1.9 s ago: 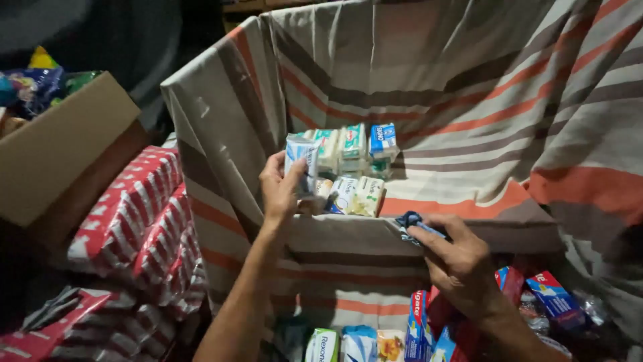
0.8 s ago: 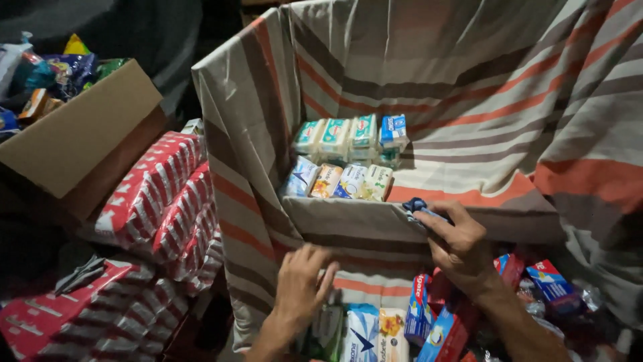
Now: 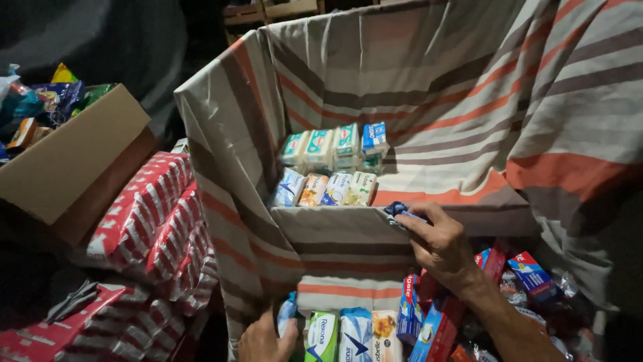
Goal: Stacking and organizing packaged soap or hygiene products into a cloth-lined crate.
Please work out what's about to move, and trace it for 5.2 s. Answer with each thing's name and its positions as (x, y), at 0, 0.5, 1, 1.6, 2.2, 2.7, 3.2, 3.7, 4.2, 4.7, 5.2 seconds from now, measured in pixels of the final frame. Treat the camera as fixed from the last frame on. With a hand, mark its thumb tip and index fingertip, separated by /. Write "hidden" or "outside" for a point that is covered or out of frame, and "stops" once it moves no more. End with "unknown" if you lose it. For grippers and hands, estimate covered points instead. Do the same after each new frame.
bright blue Rexona soap packet: (287, 317) (290, 300) (363, 214) (353, 171) (342, 171) (339, 170) (344, 172) (343, 171) (351, 175) (352, 177) (361, 179)
small dark blue rag: (400, 213) (401, 210) (428, 205) (397, 185) (380, 177) (363, 205) (386, 155) (363, 196) (363, 182) (367, 170) (369, 180)
left hand: (292, 317)/(273, 302) (291, 307)/(284, 299) (335, 196)/(380, 200) (344, 154)/(378, 165) (340, 153)/(371, 168) (335, 153)/(369, 164) (340, 154)/(370, 166) (339, 155)/(370, 162) (357, 162)/(370, 160) (360, 157)/(368, 149) (369, 159)/(373, 160)
right hand: (410, 226)/(399, 215) (413, 226)/(402, 214) (445, 214)/(436, 186) (413, 196)/(393, 170) (382, 183)/(369, 171) (370, 208)/(356, 202) (389, 165)/(375, 153) (368, 203)/(355, 198) (371, 192)/(354, 185) (378, 185)/(361, 174) (380, 186)/(366, 172)

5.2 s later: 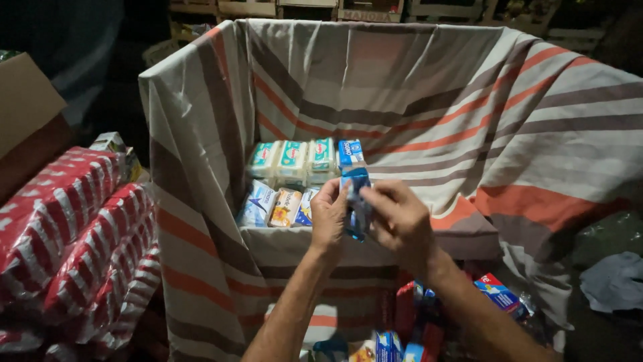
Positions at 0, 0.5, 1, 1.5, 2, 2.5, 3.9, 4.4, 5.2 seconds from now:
small dark blue rag: (362, 203) (376, 214) (393, 200) (358, 211) (346, 201) (351, 224) (383, 167) (393, 169) (361, 209)
left hand: (353, 179)/(355, 180) (356, 180)/(350, 182) (370, 188)/(367, 184) (329, 170)/(360, 183) (330, 173)/(352, 183) (330, 171)/(358, 180) (341, 172)/(366, 184) (338, 175)/(362, 183) (333, 172)/(354, 180)
right hand: (372, 209)/(359, 194) (362, 225)/(370, 204) (394, 207)/(391, 209) (368, 221)/(353, 211) (355, 208)/(340, 195) (357, 231)/(340, 226) (396, 176)/(380, 157) (398, 169)/(388, 160) (363, 219)/(352, 206)

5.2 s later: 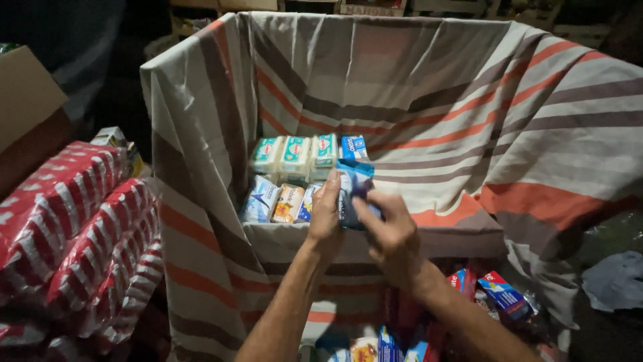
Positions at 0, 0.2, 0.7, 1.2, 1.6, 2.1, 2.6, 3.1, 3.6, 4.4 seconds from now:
bright blue Rexona soap packet: (355, 192) (355, 192) (354, 189) (350, 203) (350, 200) (348, 193) (347, 203) (348, 194) (349, 205) (349, 199)
small dark blue rag: (365, 205) (362, 213) (358, 217) (355, 174) (358, 179) (356, 220) (360, 182) (361, 215) (358, 180) (366, 219)
left hand: (336, 168)/(357, 176) (335, 168)/(362, 177) (334, 168)/(360, 181) (335, 162)/(360, 184) (342, 164)/(364, 183) (336, 166)/(353, 186) (334, 165)/(354, 187) (334, 161)/(354, 188) (338, 164)/(359, 193) (335, 162)/(355, 179)
right hand: (366, 216)/(355, 203) (360, 216)/(350, 208) (363, 226)/(351, 216) (358, 186)/(346, 173) (369, 191)/(352, 185) (361, 225)/(342, 214) (370, 183)/(369, 172) (359, 217)/(350, 217) (358, 177)/(352, 181) (377, 230)/(370, 227)

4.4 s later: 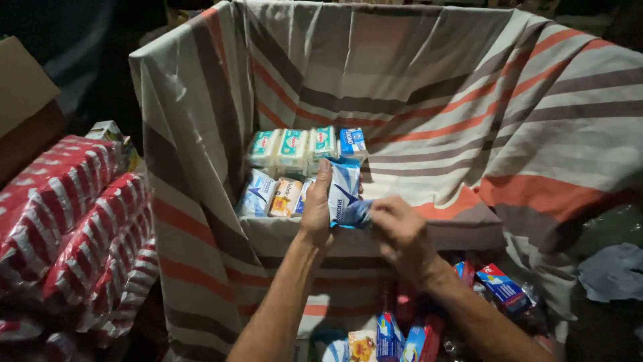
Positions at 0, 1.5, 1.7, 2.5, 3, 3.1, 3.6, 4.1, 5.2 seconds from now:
bright blue Rexona soap packet: (345, 193) (344, 193) (345, 197) (350, 197) (348, 199) (347, 201) (345, 197) (348, 197) (360, 209)
small dark blue rag: (362, 213) (355, 216) (357, 189) (359, 164) (362, 175) (368, 167) (365, 213) (367, 202) (367, 185)
left hand: (330, 156)/(351, 173) (329, 154)/(356, 175) (334, 154)/(356, 179) (334, 162)/(352, 193) (336, 154)/(352, 195) (335, 151)/(353, 196) (321, 159)/(353, 162) (330, 160)/(352, 154) (357, 172)/(368, 165)
right hand: (373, 224)/(366, 222) (359, 232)/(351, 224) (362, 202)/(357, 197) (368, 174)/(357, 170) (374, 183)/(361, 178) (381, 177)/(370, 174) (368, 219)/(361, 220) (362, 217)/(369, 210) (376, 209)/(367, 198)

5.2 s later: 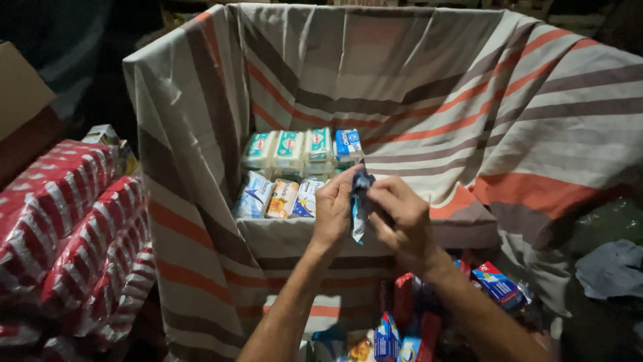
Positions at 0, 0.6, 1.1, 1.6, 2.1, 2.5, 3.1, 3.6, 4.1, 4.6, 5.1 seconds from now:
bright blue Rexona soap packet: (358, 209) (358, 209) (356, 198) (353, 184) (357, 187) (348, 192) (355, 192) (345, 189) stops
small dark blue rag: (364, 185) (367, 192) (377, 211) (381, 191) (359, 217) (357, 169) (364, 166) (357, 223) (366, 215) (375, 205) (343, 217)
left hand: (354, 173)/(365, 165) (355, 173)/(363, 165) (348, 171)/(345, 159) (355, 173)/(362, 176) (344, 171)/(354, 176) (339, 158)/(358, 174) (344, 160)/(359, 183) (328, 158)/(349, 176) (327, 158)/(350, 175) (328, 159)/(353, 164) (333, 159)/(353, 159)
right hand: (373, 209)/(364, 198) (373, 213)/(366, 208) (356, 215)/(371, 193) (365, 197)/(372, 186) (362, 229)/(352, 225) (357, 187)/(349, 170) (375, 180)/(360, 172) (364, 229)/(355, 234) (368, 219)/(363, 225) (381, 212)/(373, 210) (357, 229)/(344, 233)

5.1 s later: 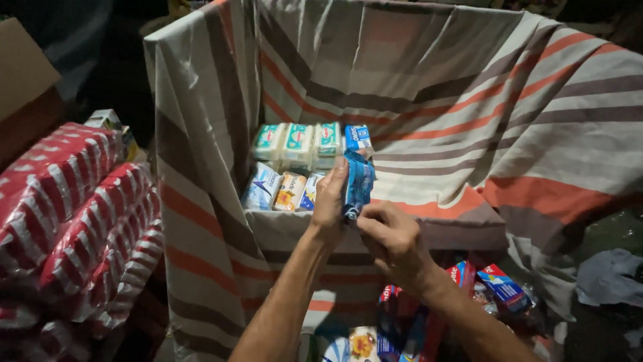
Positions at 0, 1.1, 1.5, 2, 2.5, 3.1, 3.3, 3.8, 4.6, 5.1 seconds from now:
bright blue Rexona soap packet: (359, 185) (364, 192) (365, 182) (362, 181) (367, 184) (371, 196) (376, 189) (372, 179) stops
small dark blue rag: (354, 214) (382, 209) (393, 197) (374, 186) (389, 156) (370, 164) (389, 150) (377, 207) stops
left hand: (346, 156)/(366, 156) (358, 164)/(361, 145) (374, 171)/(371, 170) (352, 160)/(364, 171) (372, 171)/(373, 163) (378, 189)/(376, 167) (384, 186)/(381, 165) (365, 177)/(373, 158) (359, 175)/(366, 158) (359, 177)/(364, 153)
right hand: (366, 227)/(354, 230) (355, 218)/(369, 192) (376, 205)/(382, 195) (384, 200)/(373, 185) (402, 168)/(393, 160) (382, 182)/(368, 169) (401, 162)/(389, 153) (380, 212)/(369, 204) (386, 213)/(371, 197) (378, 215)/(366, 199)

